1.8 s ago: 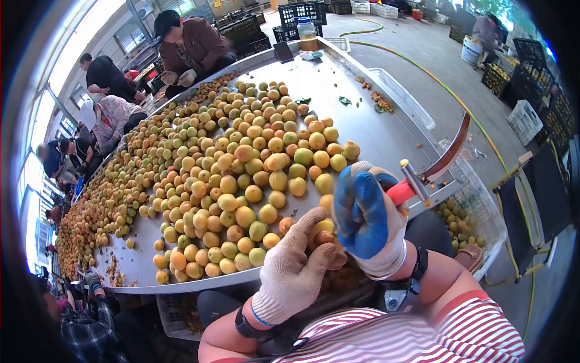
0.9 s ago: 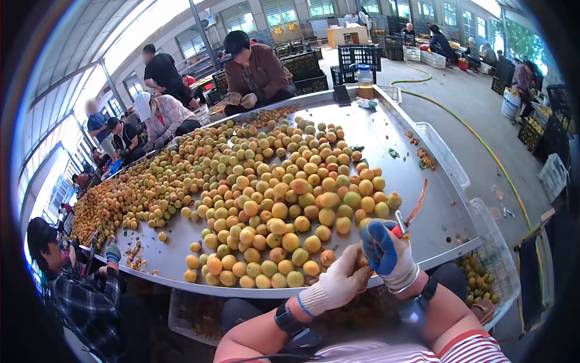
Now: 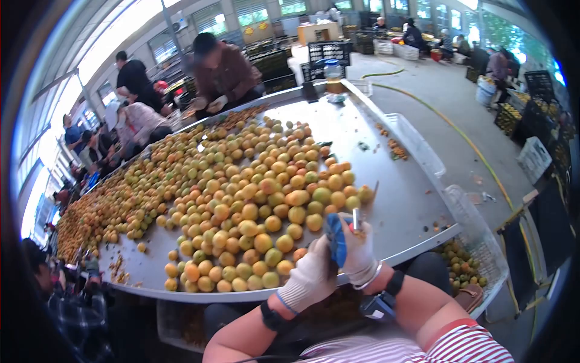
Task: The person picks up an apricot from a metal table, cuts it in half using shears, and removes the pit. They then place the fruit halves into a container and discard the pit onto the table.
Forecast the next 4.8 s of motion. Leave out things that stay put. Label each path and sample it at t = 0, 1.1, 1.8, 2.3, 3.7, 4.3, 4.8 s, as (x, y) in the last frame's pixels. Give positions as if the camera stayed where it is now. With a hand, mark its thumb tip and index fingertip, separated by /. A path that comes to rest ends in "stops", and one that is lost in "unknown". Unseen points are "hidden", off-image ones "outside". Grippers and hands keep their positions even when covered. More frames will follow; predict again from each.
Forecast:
red-handled curved knife: (357, 222) (391, 190) (361, 192) (355, 182) (315, 242) (320, 223) (329, 236)
yellow apricot: (314, 222) (314, 222) (314, 222) (317, 219) (296, 253) (294, 241) (288, 238)
left hand: (334, 264)/(332, 239) (319, 253)/(309, 238) (319, 260)/(311, 259) (323, 231)/(307, 221) (320, 265)/(303, 235) (277, 234)/(302, 226) (299, 258)/(284, 214)
right hand: (335, 219)/(329, 223) (372, 182)/(365, 199) (346, 201)/(344, 207) (348, 203)/(352, 198) (320, 253)/(314, 252) (332, 220)/(327, 254) (328, 247)/(322, 248)

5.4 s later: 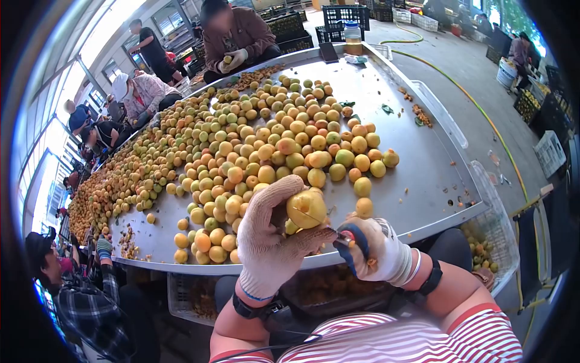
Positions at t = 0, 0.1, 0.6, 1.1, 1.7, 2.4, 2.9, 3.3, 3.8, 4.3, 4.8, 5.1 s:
red-handled curved knife: (335, 232) (334, 232) (334, 234) (335, 224) (329, 228) (356, 198) (353, 206) (374, 234) (474, 194) (437, 177) (414, 167) (411, 164)
yellow apricot: (306, 209) (308, 210) (306, 213) (318, 205) (303, 197) (331, 220) (324, 217) (315, 212) (387, 240) (375, 227) (371, 220) hidden
left hand: (330, 235)/(297, 186) (333, 239)/(300, 187) (335, 247)/(297, 190) (340, 225)/(314, 178) (305, 203)/(305, 176) (336, 215)/(333, 206) (307, 193)/(333, 206) (298, 207)/(326, 187) (371, 247)/(377, 218) (366, 239)/(369, 204) (367, 232)/(368, 207) (366, 228)/(366, 204)
right hand: (343, 245)/(338, 226) (341, 245)/(338, 226) (336, 246)/(337, 232) (338, 236)/(339, 220) (333, 236)/(334, 222) (340, 211)/(339, 209) (332, 227)/(338, 215) (357, 256)/(361, 245) (429, 189)/(410, 216) (373, 204)/(388, 170) (388, 171)/(380, 184) (382, 168)/(379, 186)

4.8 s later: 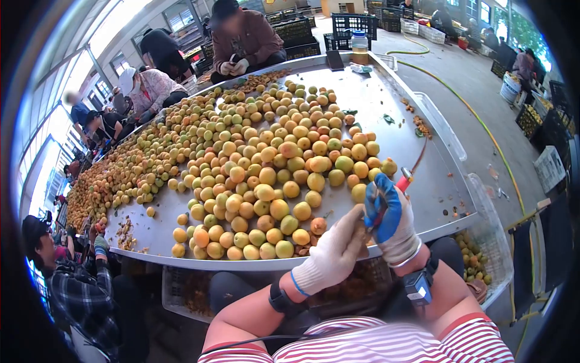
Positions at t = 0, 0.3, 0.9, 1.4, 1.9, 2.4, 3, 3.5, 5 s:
red-handled curved knife: (409, 174) (406, 172) (423, 172) (431, 166) (406, 164) (370, 165) (356, 186) (347, 211) (376, 175)
large yellow-green apricot: (315, 181) (315, 181) (315, 181) (315, 181) (319, 179) (318, 178) (326, 204) (326, 210) (332, 209)
left hand: (361, 234)/(363, 211) (360, 231)/(362, 208) (342, 212)/(343, 201) (358, 254)/(356, 251) (328, 189)/(311, 179) (328, 187)/(308, 174) (326, 210)/(332, 180) (330, 221)/(331, 190) (340, 231)/(331, 187)
right hand: (384, 177)/(375, 189) (378, 174)/(374, 191) (401, 160)/(397, 176) (411, 154)/(402, 175) (388, 161)/(382, 171) (361, 179)/(365, 171) (361, 203)/(355, 197) (348, 221)/(355, 213) (377, 186)/(362, 189)

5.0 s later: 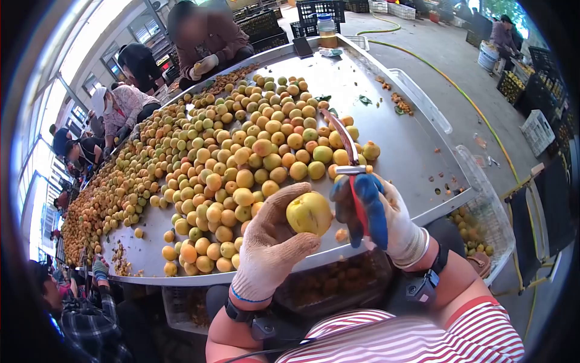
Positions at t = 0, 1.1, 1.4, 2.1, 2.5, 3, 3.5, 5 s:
red-handled curved knife: (353, 168) (318, 247) (317, 247) (314, 238) (313, 233) (299, 234) (335, 203) (346, 206)
large yellow-green apricot: (309, 213) (260, 236) (253, 237) (254, 221) (277, 219) (219, 204) (306, 228) hidden
left hand: (320, 239)/(305, 188) (317, 263)/(260, 210) (315, 263)/(252, 205) (302, 247)/(255, 179) (296, 235)/(291, 192) (212, 211)/(237, 180) (317, 234)/(305, 212) (320, 231)/(311, 210)
right hand: (356, 181)/(340, 186) (332, 258)/(324, 243) (328, 259)/(319, 246) (315, 248)/(309, 226) (315, 243)/(311, 223) (307, 243)/(305, 228) (310, 217)/(314, 205) (320, 213)/(329, 199)

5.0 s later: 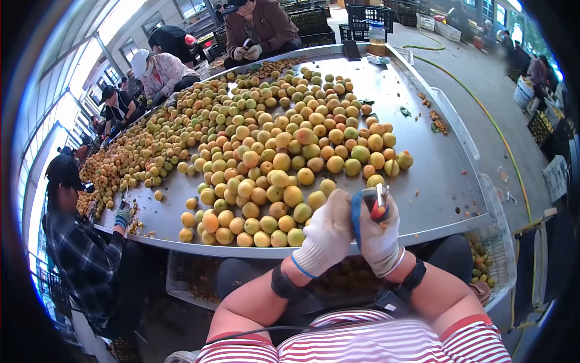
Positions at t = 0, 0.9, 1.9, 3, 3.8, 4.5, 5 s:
red-handled curved knife: (380, 201) (421, 170) (490, 203) (433, 179) (427, 179) (416, 177) (380, 185)
large yellow-green apricot: hidden (346, 212) (382, 232) (383, 221) (377, 225) (367, 207) (360, 207)
left hand: (352, 221)/(348, 199) (327, 180)/(366, 215) (380, 238)/(379, 212) (379, 230)/(381, 209) (378, 235)/(382, 207) (376, 225)/(372, 196) (361, 212)/(362, 188)
right hand: (355, 204)/(366, 193) (384, 210)/(389, 183) (442, 186)/(422, 221) (407, 172)/(404, 191) (399, 180)/(392, 182) (398, 164)/(387, 172) (364, 187)/(359, 194)

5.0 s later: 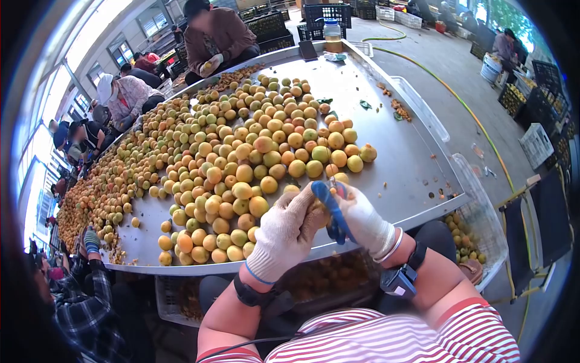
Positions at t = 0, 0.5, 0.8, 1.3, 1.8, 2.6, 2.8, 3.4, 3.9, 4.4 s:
red-handled curved knife: (336, 185) (340, 192) (344, 193) (345, 199) (348, 195) (365, 144) (357, 144) (347, 152) (335, 183) (315, 196)
yellow-orange apricot: (268, 184) (268, 184) (268, 184) (268, 184) (268, 184) (268, 184) (270, 176) (274, 149) (300, 199) (292, 206)
left hand: (320, 215)/(317, 191) (311, 207)/(313, 193) (319, 212)/(318, 197) (313, 215)/(316, 195) (287, 191)/(299, 192) (315, 209)/(315, 203) (278, 168)/(271, 159) (283, 149)/(273, 139) (309, 213)/(305, 171) (308, 217)/(295, 184)
right hand: (319, 190)/(316, 197) (321, 197)/(315, 196) (327, 195)/(316, 193) (324, 200)/(329, 191) (327, 197)/(329, 190) (356, 163)/(362, 156) (355, 163)/(364, 154) (347, 167)/(346, 161) (341, 200)/(332, 208) (317, 210)/(316, 207)

